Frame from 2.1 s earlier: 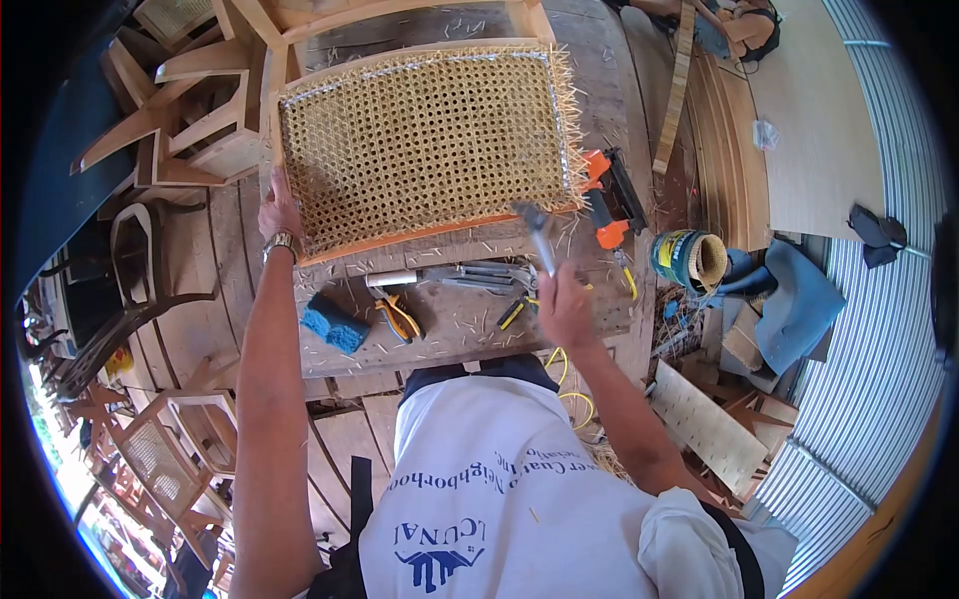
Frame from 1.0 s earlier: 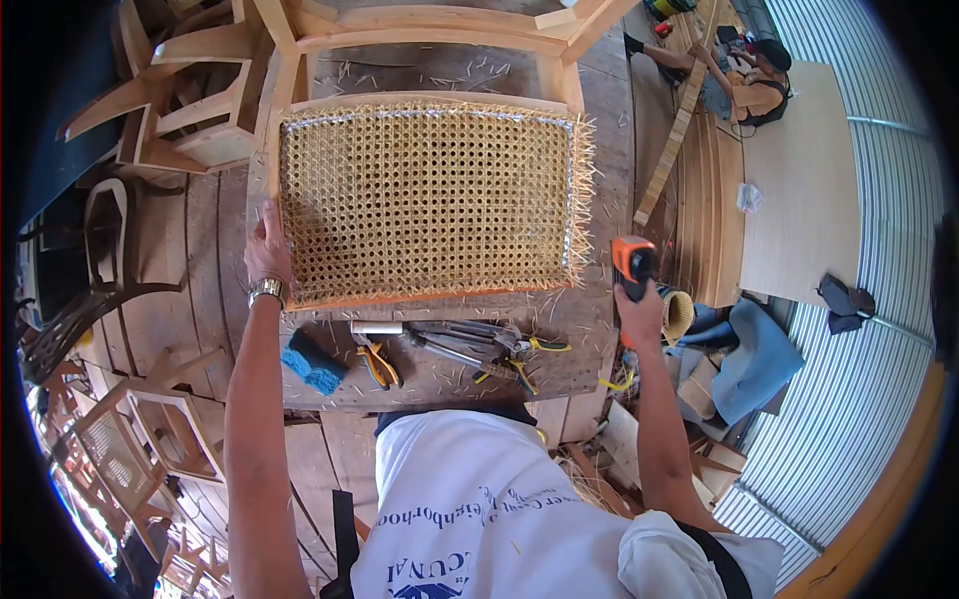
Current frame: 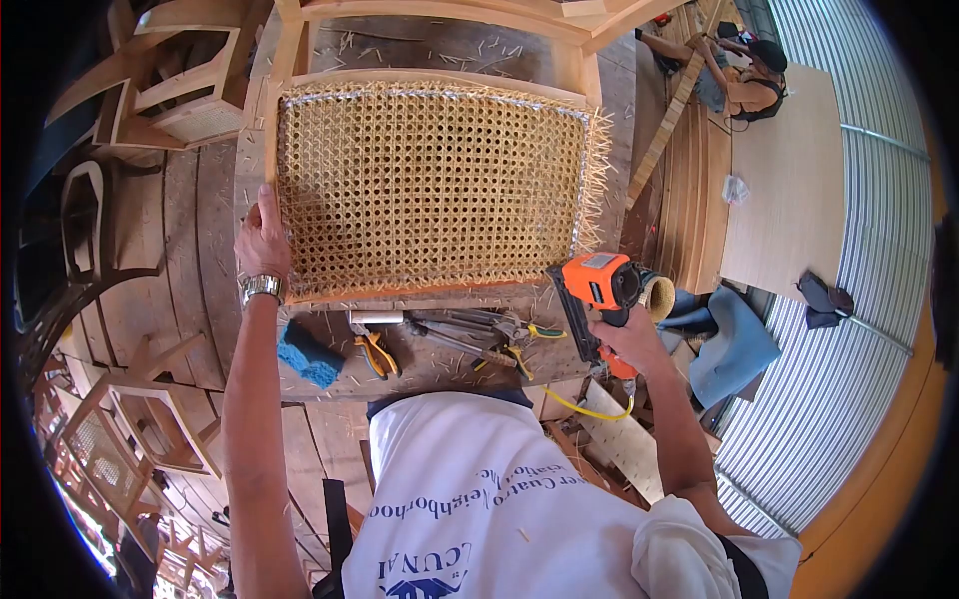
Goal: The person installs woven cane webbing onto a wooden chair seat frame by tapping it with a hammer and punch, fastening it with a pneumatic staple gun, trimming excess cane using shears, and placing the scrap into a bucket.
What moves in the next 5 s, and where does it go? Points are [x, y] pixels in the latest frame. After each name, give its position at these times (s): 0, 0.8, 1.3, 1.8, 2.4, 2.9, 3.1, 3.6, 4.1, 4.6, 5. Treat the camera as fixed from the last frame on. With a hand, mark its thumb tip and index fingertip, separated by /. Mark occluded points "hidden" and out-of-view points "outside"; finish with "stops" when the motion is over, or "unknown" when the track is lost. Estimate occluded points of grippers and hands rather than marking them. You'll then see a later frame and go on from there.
orange pneumatic staple gun: [599, 299] [590, 301] [600, 301] [596, 308] [582, 319] [572, 304] [568, 299] [590, 306] [567, 307] [524, 327] [497, 339]
right hand: [593, 328]/[595, 316] [590, 331]/[590, 317] [595, 331]/[598, 321] [590, 338]/[593, 328] [570, 354]/[576, 344] [568, 337]/[570, 324] [567, 333]/[569, 323] [575, 338]/[580, 331] [558, 339]/[563, 335] [512, 367]/[513, 342] [489, 379]/[485, 351]

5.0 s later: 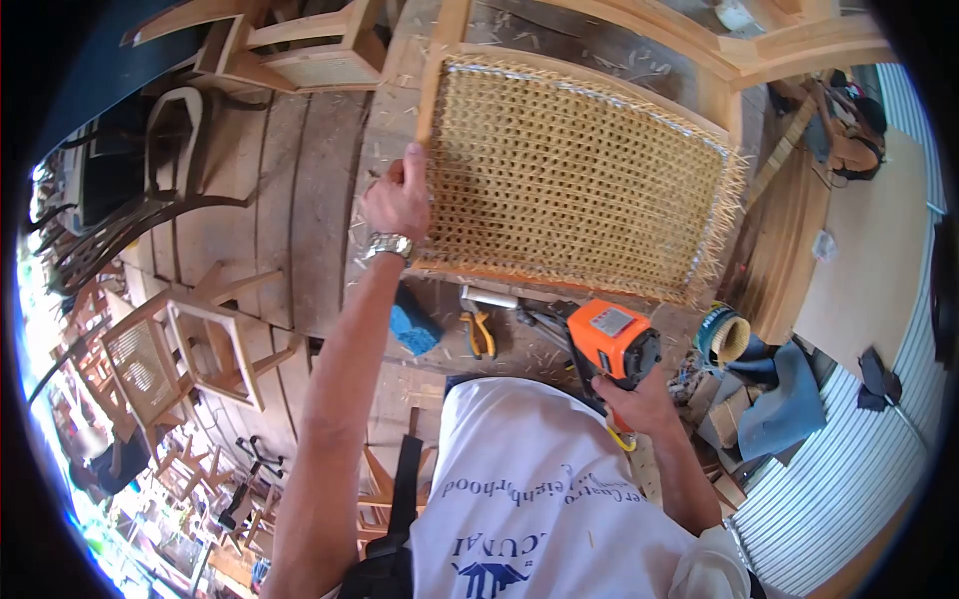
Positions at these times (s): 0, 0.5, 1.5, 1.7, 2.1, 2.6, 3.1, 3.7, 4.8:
orange pneumatic staple gun: [611, 347] [602, 344] [606, 354] [614, 363] [689, 376] [703, 299] [695, 306] stops
metal-handled hammer: [548, 331] [548, 331] [548, 331] [548, 331] [548, 331] [548, 331] [548, 331] [592, 353] [572, 385]
left hand: [412, 146]/[413, 171] [412, 146]/[414, 172] [412, 144]/[411, 167] [407, 145]/[404, 168] [415, 144]/[402, 158] [408, 143]/[392, 158] [402, 141]/[380, 163] [421, 144]/[409, 161] unknown
right hand: [599, 384]/[601, 356] [591, 375]/[595, 366] [598, 389]/[598, 362] [606, 396]/[606, 371] [676, 395]/[683, 383] [693, 318]/[729, 299] [677, 338]/[698, 320] [589, 376]/[594, 377] [565, 405]/[574, 404]

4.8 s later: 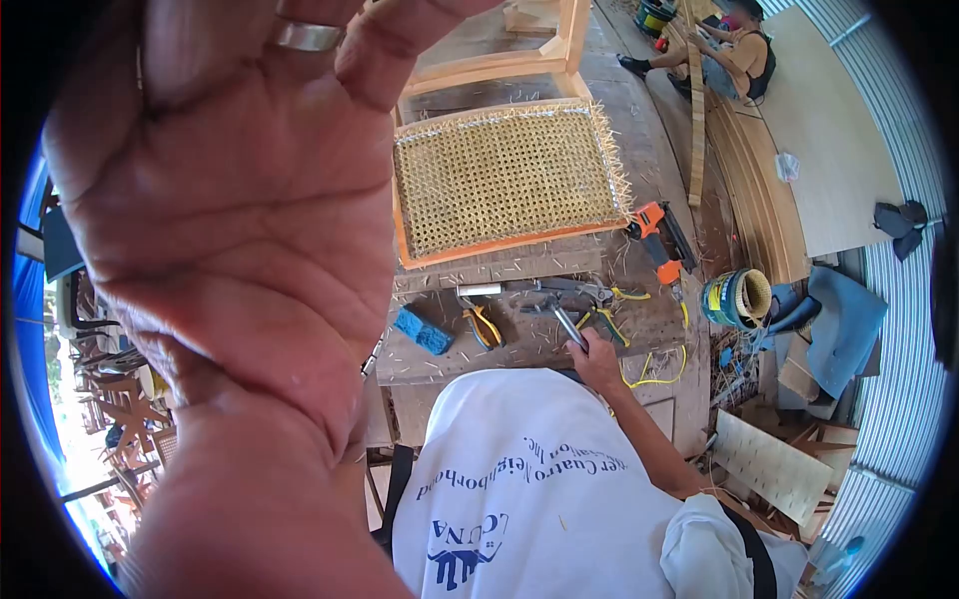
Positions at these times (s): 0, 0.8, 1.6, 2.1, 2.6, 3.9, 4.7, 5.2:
right hand: [570, 344]/[580, 344] [562, 334]/[571, 330] [573, 342]/[580, 328] [568, 326]/[574, 314] [565, 327]/[574, 311] [830, 181]/[834, 131] [788, 521]/[888, 473] [686, 361]/[701, 336]

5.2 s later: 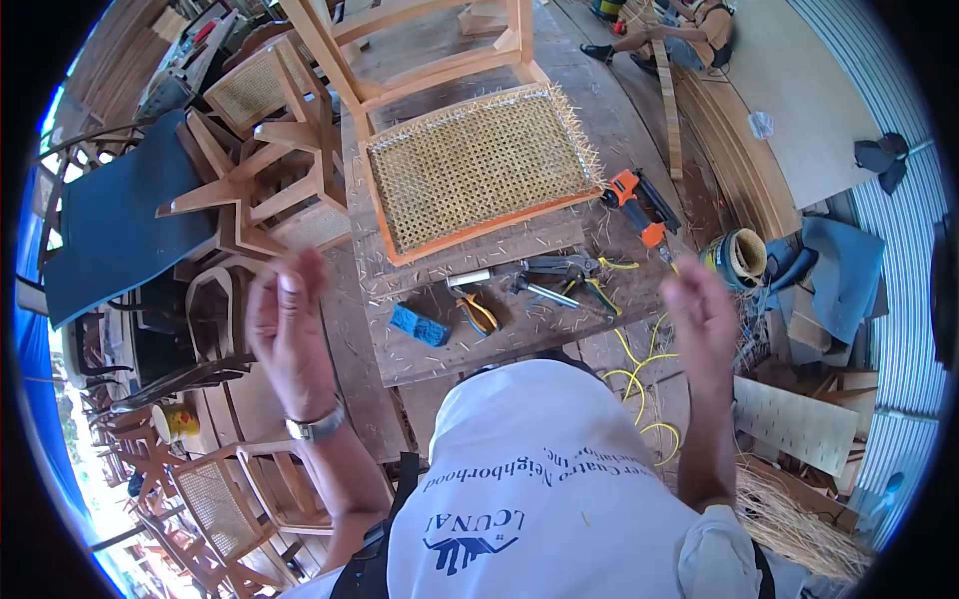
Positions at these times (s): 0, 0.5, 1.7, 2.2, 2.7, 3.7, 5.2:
small black handheld device: hidden hidden hidden hidden [489, 88] [560, 280] [728, 173]
left hand: [282, 280]/[290, 258] [492, 389]/[498, 392] [484, 113]/[485, 128] [487, 120]/[491, 122] [492, 99]/[482, 105] [552, 295]/[556, 299] [728, 173]/[729, 184]
right hand: [670, 291]/[681, 265] [586, 396]/[595, 388] [601, 288]/[603, 291] [611, 284]/[614, 287] [613, 290]/[616, 293] [582, 513]/[577, 520] [768, 328]/[767, 335]

